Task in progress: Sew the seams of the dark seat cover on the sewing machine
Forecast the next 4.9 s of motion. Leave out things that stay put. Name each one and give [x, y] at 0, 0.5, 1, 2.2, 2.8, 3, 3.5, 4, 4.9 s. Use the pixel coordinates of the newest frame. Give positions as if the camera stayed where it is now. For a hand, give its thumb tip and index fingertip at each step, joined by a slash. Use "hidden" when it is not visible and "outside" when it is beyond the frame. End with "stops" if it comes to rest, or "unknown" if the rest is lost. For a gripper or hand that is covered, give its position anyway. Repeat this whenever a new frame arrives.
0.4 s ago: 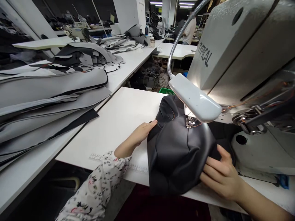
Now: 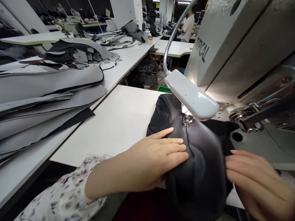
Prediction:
dark seat cover with orange stripe: [191, 153] [190, 156] [189, 149] [187, 145] [192, 139] [190, 138] [190, 136] [189, 136] [181, 140]
left hand: [165, 168]/[188, 163] [175, 158]/[189, 151] [171, 149]/[185, 147] [175, 139]/[190, 128] [182, 157]/[190, 151] [182, 157]/[181, 154] [177, 154]/[187, 152] [173, 151]/[182, 151] [175, 136]/[177, 140]
right hand: [232, 181]/[218, 177] [219, 168]/[195, 155] [217, 157]/[195, 150] [211, 165]/[199, 165] [211, 177]/[205, 162] [188, 171]/[186, 156] [185, 164]/[181, 155] [181, 164]/[181, 149] [189, 150]/[185, 137]

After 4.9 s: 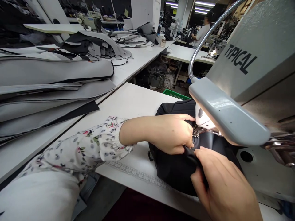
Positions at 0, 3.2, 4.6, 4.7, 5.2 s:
dark seat cover with orange stripe: [189, 153] [202, 158] [194, 154] [195, 147] [202, 151]
left hand: [182, 147]/[183, 152] [189, 149]/[188, 153] [201, 155]/[197, 152] [200, 155]/[198, 151] [200, 157]/[204, 147]
right hand: [198, 167]/[195, 151] [203, 212]/[199, 191] [210, 158]/[199, 149] [209, 157]/[199, 148] unknown

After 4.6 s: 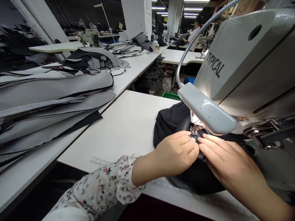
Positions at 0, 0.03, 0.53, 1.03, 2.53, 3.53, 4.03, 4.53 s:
dark seat cover with orange stripe: [194, 150] [194, 144] [201, 147] [179, 132] [169, 127] [170, 137] [173, 138] [175, 135]
left hand: [199, 150]/[196, 148] [199, 150]/[197, 148] [199, 152]/[202, 143] [190, 153]/[197, 147] [196, 146]/[201, 143] [152, 153]/[155, 151] [225, 196]/[200, 149] outside/[196, 152]

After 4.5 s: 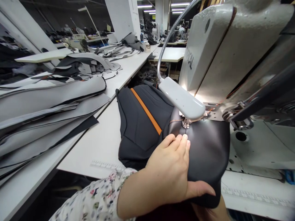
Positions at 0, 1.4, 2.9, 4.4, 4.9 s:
dark seat cover with orange stripe: [168, 130] [163, 125] [164, 124] [162, 122] [162, 119]
left hand: [219, 201]/[188, 143] [202, 155]/[199, 135] [181, 153]/[191, 145] [189, 149]/[196, 142] [187, 139]/[196, 137]
right hand: [197, 182]/[194, 160] [207, 139]/[198, 131] unknown

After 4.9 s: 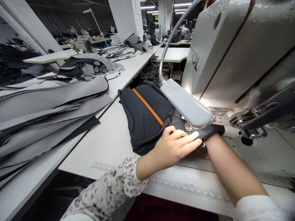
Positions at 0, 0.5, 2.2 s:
dark seat cover with orange stripe: [164, 122] [165, 124] [176, 136]
left hand: [189, 143]/[199, 141] [158, 139]/[158, 127] [194, 177]/[188, 148]

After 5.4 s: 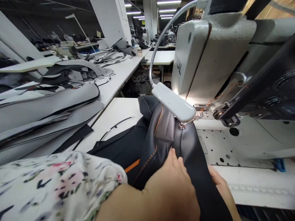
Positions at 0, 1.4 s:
dark seat cover with orange stripe: [161, 150] [168, 142]
left hand: [192, 198]/[194, 174] [196, 176]/[182, 133]

